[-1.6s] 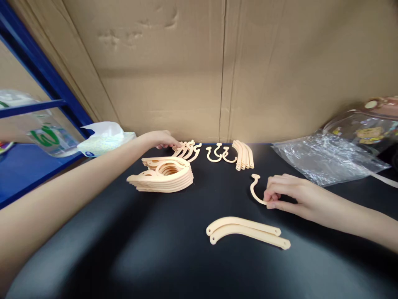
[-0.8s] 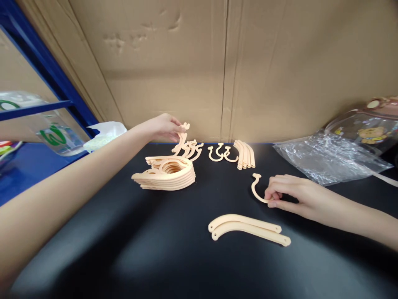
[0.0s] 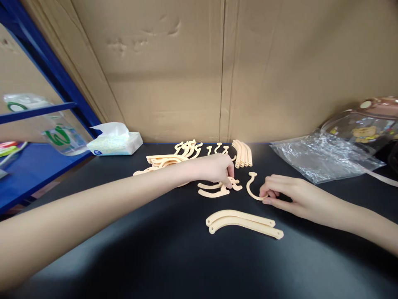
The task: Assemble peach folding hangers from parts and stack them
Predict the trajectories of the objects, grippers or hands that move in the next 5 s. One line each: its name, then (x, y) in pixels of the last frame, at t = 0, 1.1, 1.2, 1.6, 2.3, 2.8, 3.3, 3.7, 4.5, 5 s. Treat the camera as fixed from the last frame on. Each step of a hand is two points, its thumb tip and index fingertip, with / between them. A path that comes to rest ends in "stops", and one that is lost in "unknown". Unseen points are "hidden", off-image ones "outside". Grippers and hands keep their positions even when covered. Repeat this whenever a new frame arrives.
peach hanger hook: (248, 188) (248, 188) (248, 188) (248, 188) (248, 188) (248, 188) (248, 188) (248, 189) (267, 184) (251, 173)
left hand: (230, 187)/(232, 181) (194, 139)/(181, 143) (193, 137)/(177, 142) (202, 150)/(187, 147) (202, 154)/(192, 147) (200, 153)/(190, 146) (224, 166)/(223, 154) (223, 230)/(218, 214) (225, 219)/(212, 218) (226, 227)/(220, 223)
right hand: (265, 200)/(265, 201) (265, 200)/(266, 202) (264, 200)/(265, 202) (264, 199)/(265, 202) (265, 199)/(265, 201) (264, 199)/(264, 201) (265, 186)/(263, 185) (258, 178)/(247, 175) (255, 181)/(254, 180) (246, 181)/(245, 189)

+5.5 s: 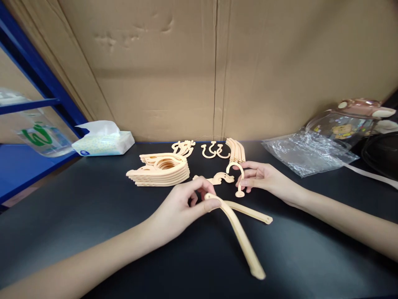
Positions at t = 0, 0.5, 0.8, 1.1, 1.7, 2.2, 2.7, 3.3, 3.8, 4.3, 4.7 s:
peach hanger hook: (241, 173) (239, 171) (240, 165) (237, 165) (238, 169) (237, 169) (237, 170) (240, 169) stops
long peach hanger arm: (238, 230) (210, 187) (196, 191) (198, 192) (205, 197) stops
left hand: (221, 200)/(214, 201) (216, 175)/(220, 189) (215, 194)/(216, 201) (218, 196)/(211, 206) (221, 198)/(213, 206) (221, 200)/(226, 197) (221, 198)/(225, 188) (219, 198)/(221, 196) (218, 199)/(222, 194) (220, 202)/(222, 201) (220, 200)/(222, 198)
right hand: (238, 181)/(232, 170) (237, 180)/(229, 168) (238, 172)/(231, 158) (237, 175)/(230, 171) (237, 182)/(230, 175) (236, 181)/(232, 180) (236, 182)/(232, 182) (235, 183)/(233, 183) (237, 179)/(234, 184) (236, 181)/(232, 185) (234, 183)/(231, 186)

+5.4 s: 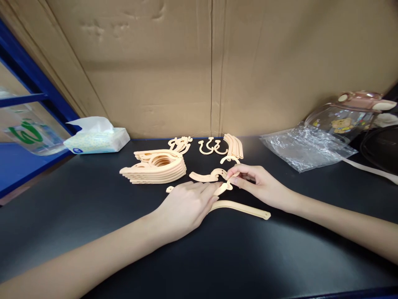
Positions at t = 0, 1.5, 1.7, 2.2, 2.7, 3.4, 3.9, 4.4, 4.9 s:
peach hanger hook: (237, 163) (214, 166) (214, 166) (215, 166) (220, 167) (223, 173) (223, 174) (229, 177) (230, 172)
long peach hanger arm: (201, 194) (183, 215) (182, 216) (184, 216) (187, 212) (181, 210) (179, 207) (180, 203) (210, 212)
long peach hanger arm: (238, 207) (238, 196) (239, 197) (240, 202) (241, 204) (242, 205) (242, 200) (236, 175) (230, 165)
left hand: (215, 197)/(219, 192) (213, 186)/(220, 184) (215, 187)/(222, 187) (216, 193)/(222, 194) (216, 193)/(223, 199) (215, 193)/(206, 217) (217, 204)/(204, 214) (218, 207)/(204, 211) (222, 214)/(218, 205)
right hand: (229, 180)/(226, 182) (230, 202)/(230, 197) (231, 202)/(230, 194) (229, 207)/(225, 193) (230, 211)/(223, 196) (230, 211)/(219, 198) (229, 209)/(227, 201) (238, 184)/(241, 176) (237, 186)/(233, 187)

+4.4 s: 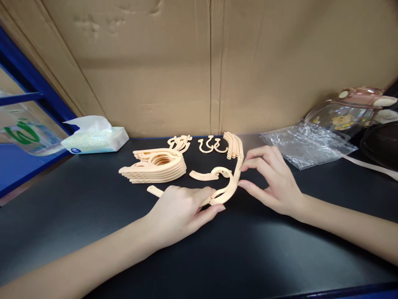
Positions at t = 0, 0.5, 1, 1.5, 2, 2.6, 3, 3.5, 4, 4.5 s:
peach hanger hook: (229, 175) (230, 170) (235, 163) (234, 167) (235, 168) (242, 164) (245, 166) (242, 166) (240, 165) (238, 168)
long peach hanger arm: (180, 202) (211, 210) (223, 196) (235, 190) (236, 190) (239, 194) (241, 194) (241, 190) (239, 189) (239, 196)
long peach hanger arm: (237, 173) (230, 164) (236, 154) (236, 162) (236, 163) (245, 160) (249, 159) (247, 161) (244, 159) (242, 160)
short peach hanger end clip: (210, 174) (210, 174) (210, 174) (210, 174) (210, 174) (212, 175) (212, 174) (212, 174) (207, 186) (206, 198)
left hand: (219, 206)/(205, 209) (223, 213)/(219, 204) (218, 200)/(220, 192) (214, 194)/(224, 185) (213, 195)/(221, 182) (209, 187)/(214, 180) (199, 186)/(214, 176) (193, 178)/(210, 168) (211, 189)/(206, 197) (218, 204)/(206, 204)
right hand: (239, 182)/(242, 174) (238, 184)/(234, 185) (248, 171)/(242, 173) (252, 168)/(244, 171) (237, 179)/(239, 178) (240, 191)/(238, 194) (241, 191)/(239, 194) (237, 190)/(234, 189) (235, 189)/(231, 186) (234, 199)/(228, 192)

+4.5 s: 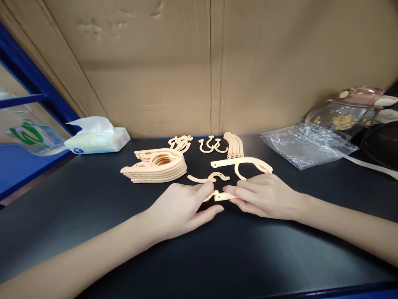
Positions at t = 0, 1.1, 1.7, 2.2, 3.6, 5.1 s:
peach hanger hook: (238, 168) (235, 173) (235, 172) (235, 173) (226, 163) (224, 159)
long peach hanger arm: (239, 195) (239, 199) (239, 198) (239, 198) (237, 206) (227, 195)
long peach hanger arm: (242, 160) (239, 168) (239, 167) (239, 167) (231, 157) (231, 155)
short peach hanger end clip: (206, 198) (207, 200) (207, 203) (207, 205) (189, 194) (199, 189)
left hand: (218, 204)/(206, 204) (216, 205)/(201, 205) (214, 203)/(203, 207) (215, 204)/(203, 209) (210, 220)/(212, 220) (211, 202)/(221, 200)
right hand: (234, 199)/(228, 192) (234, 204)/(231, 200) (233, 204)/(230, 199) (233, 205)/(230, 199) (241, 167)/(231, 166) (241, 170)/(230, 164)

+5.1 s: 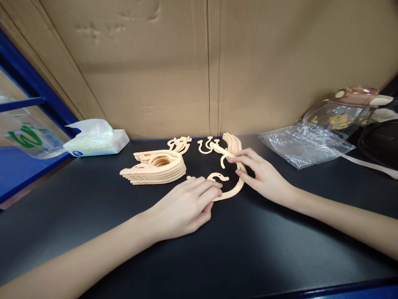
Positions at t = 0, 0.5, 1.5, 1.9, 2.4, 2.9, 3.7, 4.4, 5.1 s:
peach hanger hook: (223, 159) (219, 185) (223, 196) (220, 196) (218, 193) (215, 189) (209, 183) (205, 176) hidden
long peach hanger arm: (226, 195) (229, 201) (233, 220) (231, 224) (215, 219) (192, 203) (191, 178) (189, 175) (190, 175)
long peach hanger arm: (229, 155) (233, 179) (231, 193) (231, 195) (230, 200) (226, 207) (214, 192) (213, 199) (214, 191)
short peach hanger end clip: (198, 189) (210, 192) hidden hidden (208, 185) (191, 178) (207, 169) stops
short peach hanger end clip: (210, 178) (210, 178) (218, 175) (231, 178) (241, 182) (256, 188) (243, 174) (243, 174) (242, 177)
left hand: (210, 202)/(221, 200) (212, 199)/(220, 193) (212, 217)/(226, 213) (215, 215)/(218, 213) (214, 207)/(214, 203) (209, 194)/(202, 188) (208, 198)/(210, 177) (203, 201)/(207, 197) (215, 194)/(212, 197)
right hand: (240, 171)/(228, 164) (237, 185)/(225, 185) (232, 177)/(230, 177) (243, 167)/(235, 169) (244, 177)/(224, 182) (241, 170)/(239, 173) (241, 173)/(240, 173) (239, 174)/(243, 175) (239, 177)/(248, 185)

